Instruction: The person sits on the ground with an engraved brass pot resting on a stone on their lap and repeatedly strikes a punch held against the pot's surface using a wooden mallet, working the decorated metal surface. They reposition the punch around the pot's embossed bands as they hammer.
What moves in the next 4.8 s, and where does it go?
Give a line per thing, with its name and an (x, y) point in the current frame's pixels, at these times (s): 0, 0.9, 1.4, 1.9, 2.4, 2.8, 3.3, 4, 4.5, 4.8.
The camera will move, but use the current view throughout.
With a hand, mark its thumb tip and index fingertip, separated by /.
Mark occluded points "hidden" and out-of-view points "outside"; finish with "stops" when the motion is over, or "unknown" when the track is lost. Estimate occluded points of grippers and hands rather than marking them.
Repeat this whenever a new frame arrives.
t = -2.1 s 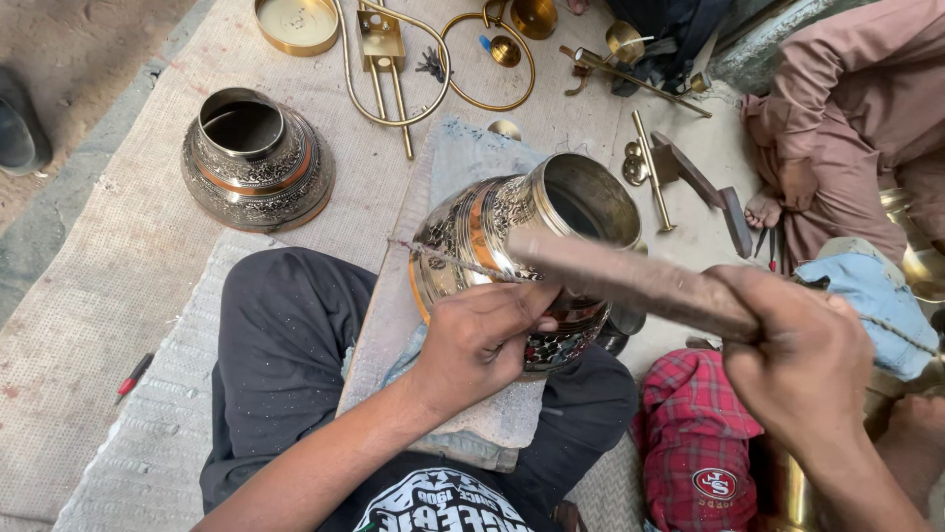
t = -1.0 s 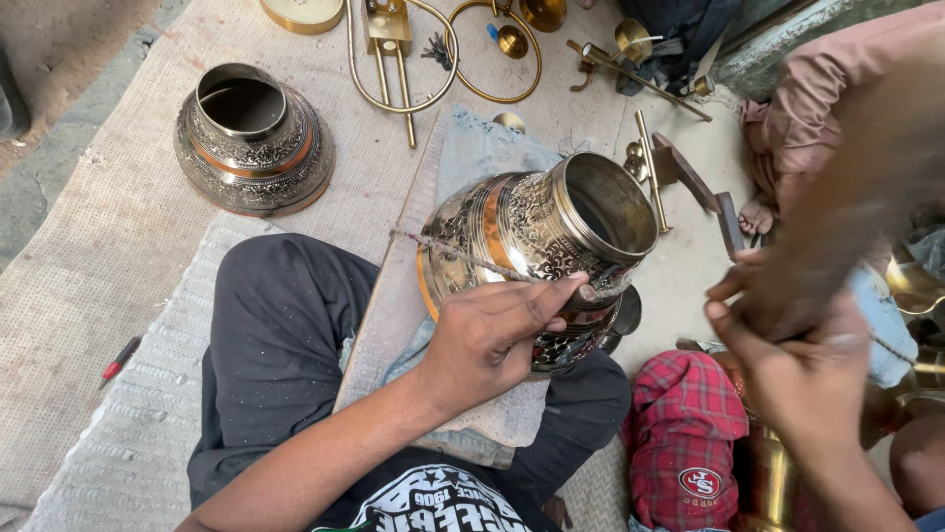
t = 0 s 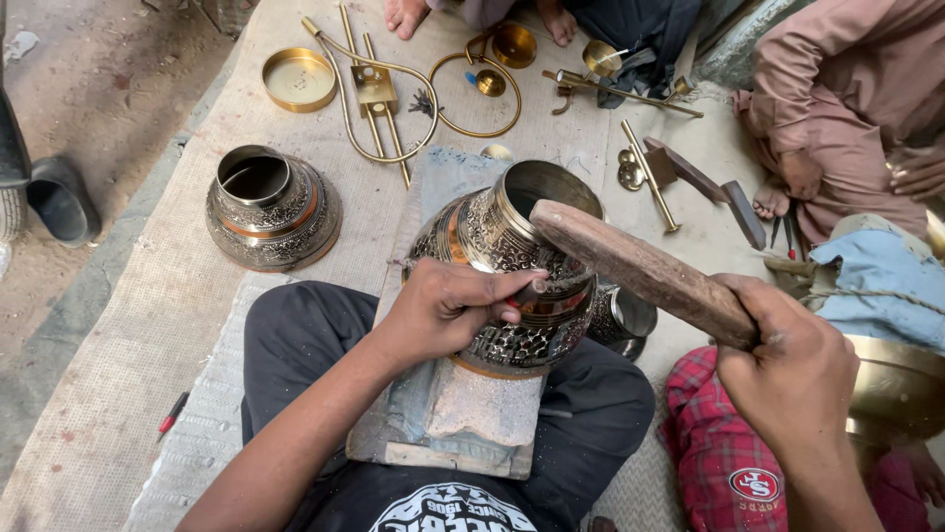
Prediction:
wooden mallet stick: (672, 284) (841, 399) (826, 484) (686, 367) (636, 390) (636, 410) (574, 410) (625, 438) (625, 438) (609, 448)
small metal punch: (532, 288) (479, 301) (517, 361) (562, 376) (549, 389) (539, 390) (545, 402) (557, 392) stops
left hand: (483, 304)/(534, 276) (487, 343)/(488, 284) (516, 385)/(538, 352) (534, 388)/(587, 369) (502, 394)/(573, 382) (496, 390)/(565, 385) (509, 393)/(571, 397) (517, 378)/(579, 390) (517, 377)/(583, 390) (520, 383)/(584, 398)
right hand: (733, 337)/(721, 279) (675, 486)/(670, 398) outside/(710, 451) (666, 430)/(699, 404) (648, 451)/(665, 408) (642, 469)/(666, 424) (587, 468)/(614, 432) (646, 483)/(671, 450) (636, 484)/(664, 453) (635, 490)/(663, 460)

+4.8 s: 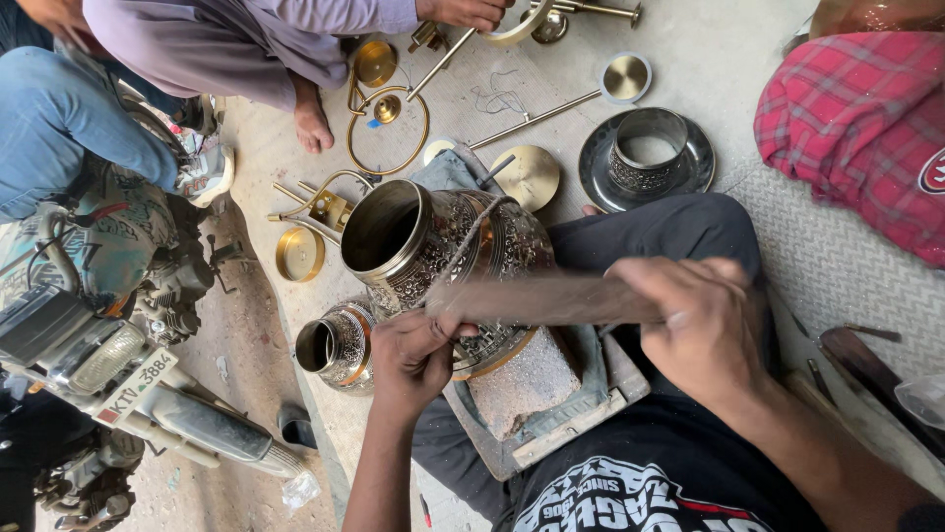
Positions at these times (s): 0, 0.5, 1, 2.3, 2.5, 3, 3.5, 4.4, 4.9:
wooden mallet stick: (573, 300) (584, 283) (591, 281) (647, 249) (659, 239) (589, 293) (575, 330) (607, 295) (614, 296)
small metal punch: (474, 307) (476, 310) (477, 311) (485, 297) (491, 299) (485, 338) (485, 338) (485, 339) (495, 328)
left hand: (449, 326)/(472, 299) (446, 330)/(472, 296) (447, 330)/(475, 296) (453, 330)/(478, 284) (450, 336)/(481, 287) (454, 354)/(474, 325) (449, 353)/(472, 339) (453, 354)/(474, 333) (455, 349)/(477, 327)
right hand: (642, 307)/(625, 262) (635, 306)/(628, 262) (649, 309)/(628, 268) (639, 288)/(628, 263) (636, 289)/(634, 265) (661, 310)/(624, 273) (642, 327)/(618, 297) (625, 321)/(627, 306) (646, 310)/(633, 294)

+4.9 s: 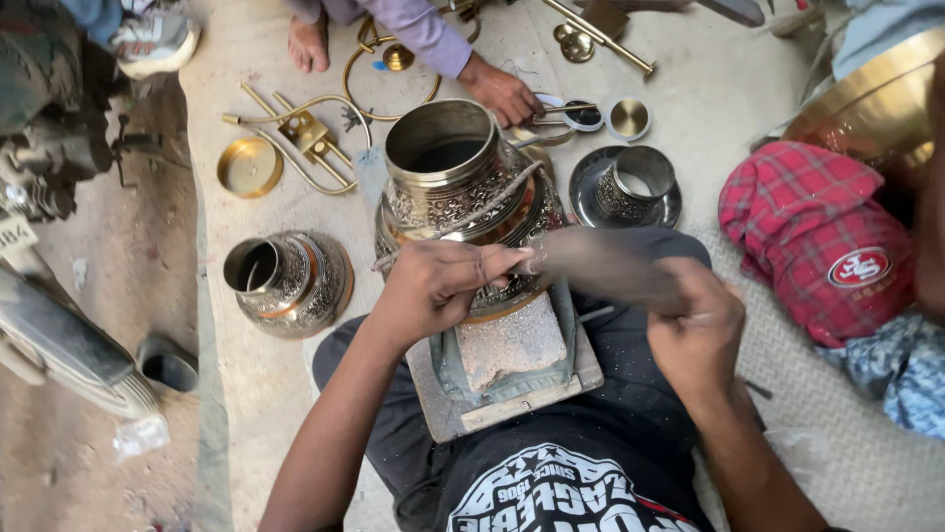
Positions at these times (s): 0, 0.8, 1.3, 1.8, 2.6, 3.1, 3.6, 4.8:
wooden mallet stick: (628, 273) (668, 226) (622, 236) (767, 227) (655, 253) (708, 232) (604, 271) (786, 215)
small metal punch: (529, 266) (530, 244) (531, 242) (541, 275) (552, 269) (555, 275) hidden (556, 268)
left hand: (475, 279)/(518, 257) (486, 268)/(525, 231) (500, 267)/(526, 236) (501, 290)/(538, 260) (504, 288)/(539, 268) (507, 290)/(552, 266) (506, 286)/(552, 267) (516, 280)/(552, 256)
right hand: (649, 293)/(650, 273) (658, 266)/(679, 233) (664, 284)/(667, 252) (665, 271)/(696, 238) (639, 281)/(651, 252) (645, 273)/(653, 248) (637, 282)/(650, 260) (675, 261)/(707, 225)

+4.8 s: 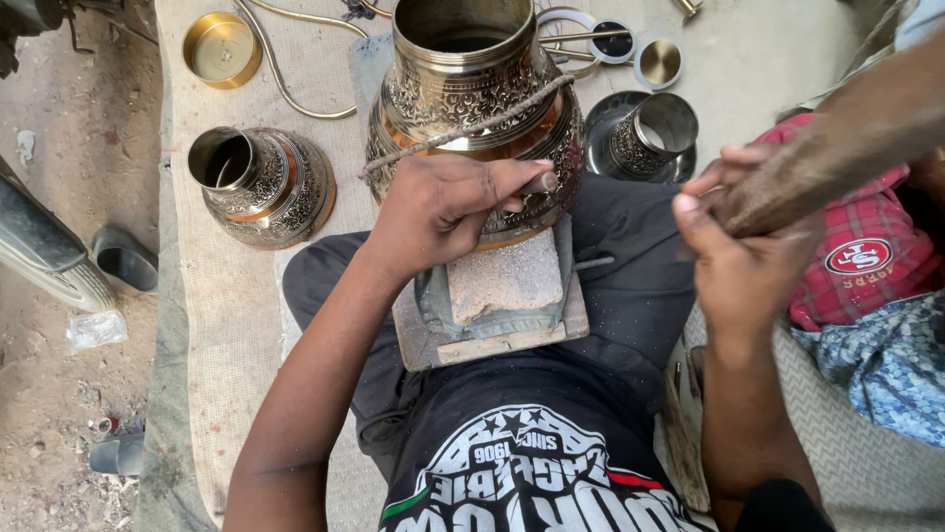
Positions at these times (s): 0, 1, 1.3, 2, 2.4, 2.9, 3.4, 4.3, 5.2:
wooden mallet stick: (834, 148) (803, 238) (641, 241) (729, 244) (714, 244) (632, 251) (706, 244) (651, 133) (530, 128)
small metal punch: (543, 183) (550, 226) (547, 223) (552, 222) (549, 219) (538, 216) (554, 210) (502, 194) (488, 188)
left hand: (495, 194)/(541, 165) (503, 235)/(546, 217) (503, 228)/(553, 212) (484, 216)/(544, 217) (472, 221)/(546, 212) (479, 213)/(544, 210) (512, 223)/(553, 203) (485, 209)/(501, 171) (476, 200)/(494, 186)
right hand: (683, 194)/(733, 152) (645, 267)/(678, 240) (641, 269)/(664, 247) (625, 274)/(649, 251) (625, 273)/(650, 250) (649, 272)/(667, 247) (653, 261)/(682, 239) (687, 171)/(701, 127) (630, 165)/(609, 127)

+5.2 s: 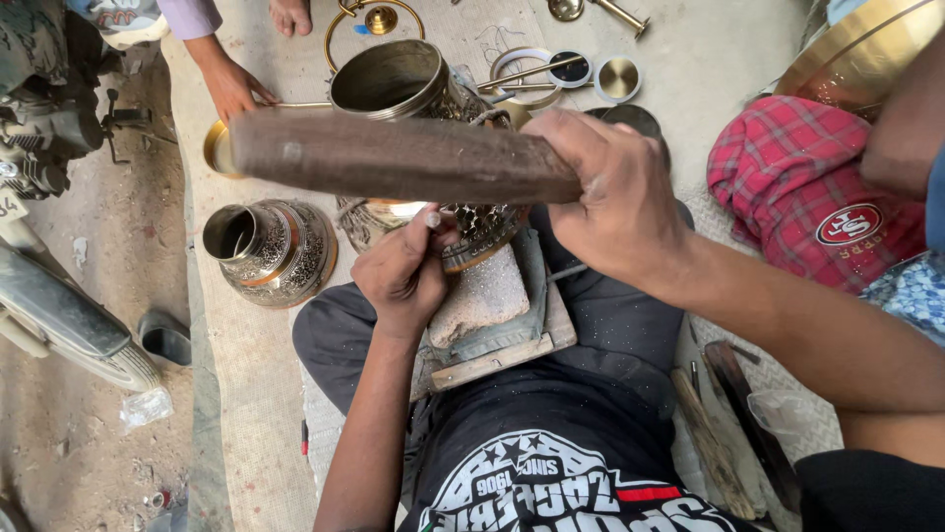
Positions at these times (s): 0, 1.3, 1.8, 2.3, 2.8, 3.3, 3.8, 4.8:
wooden mallet stick: (450, 163) (477, 170) (500, 202) (515, 159) (519, 120) (467, 146) (460, 178) (438, 164)
small metal punch: (434, 222) (436, 220) (437, 216) (438, 211) (408, 193) (428, 208) (426, 212) (421, 218)
left hand: (428, 234)/(437, 218) (426, 237)/(440, 219) (429, 237)/(441, 218) (433, 229)/(433, 198) (425, 213)/(400, 176) (425, 226)/(431, 198) (426, 220)/(426, 201) (424, 228)/(431, 232)
right hand: (551, 179)/(518, 150) (574, 182)/(537, 146) (589, 188)/(561, 171) (581, 161)/(562, 129) (611, 145)/(584, 106) (525, 139)/(485, 105) (530, 132)/(487, 110) (539, 144)/(499, 129)

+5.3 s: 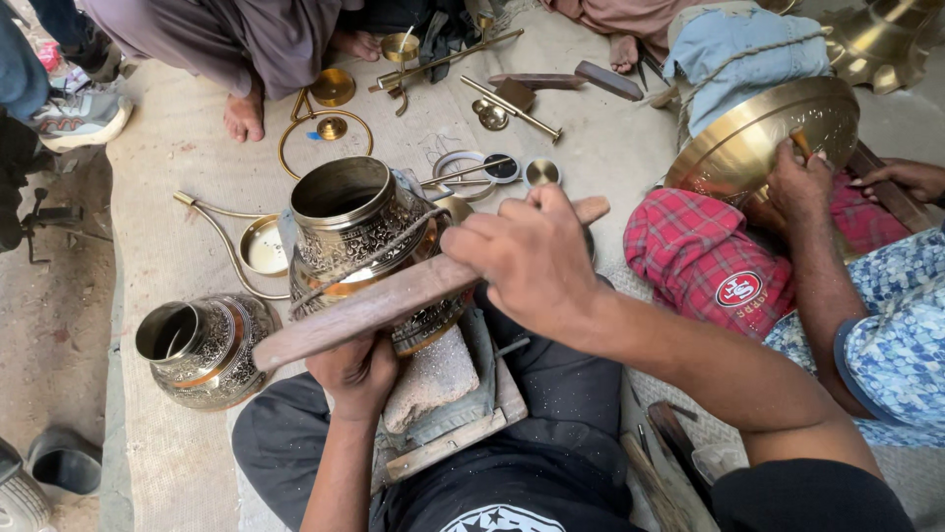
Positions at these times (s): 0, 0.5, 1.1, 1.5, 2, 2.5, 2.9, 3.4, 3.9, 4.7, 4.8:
wooden mallet stick: (413, 288) (401, 283) (419, 283) (454, 230) (447, 205) (470, 199) (453, 172) (445, 236) (449, 200) (426, 237) (435, 241)
small metal punch: hidden hidden hidden (388, 289) (399, 287) (396, 261) (395, 268) (389, 275) (383, 281) (378, 283) hidden
left hand: (376, 322)/(380, 304) (374, 323)/(381, 302) (374, 324)/(384, 305) (389, 301)/(382, 273) (389, 306)/(393, 282) (392, 287)/(387, 244) (391, 288)/(391, 266) (388, 290)/(392, 267) (379, 293)/(390, 263) (382, 290)/(389, 268) (384, 292)/(392, 277)
right hand: (481, 260)/(448, 242) (483, 247)/(458, 234) (502, 263)/(476, 244) (535, 216)/(496, 196) (509, 232)/(476, 211) (538, 191)/(508, 163) (532, 207)/(481, 174) (517, 208)/(482, 190) (509, 222)/(485, 203) (505, 228)/(485, 216) (514, 236)/(494, 219)

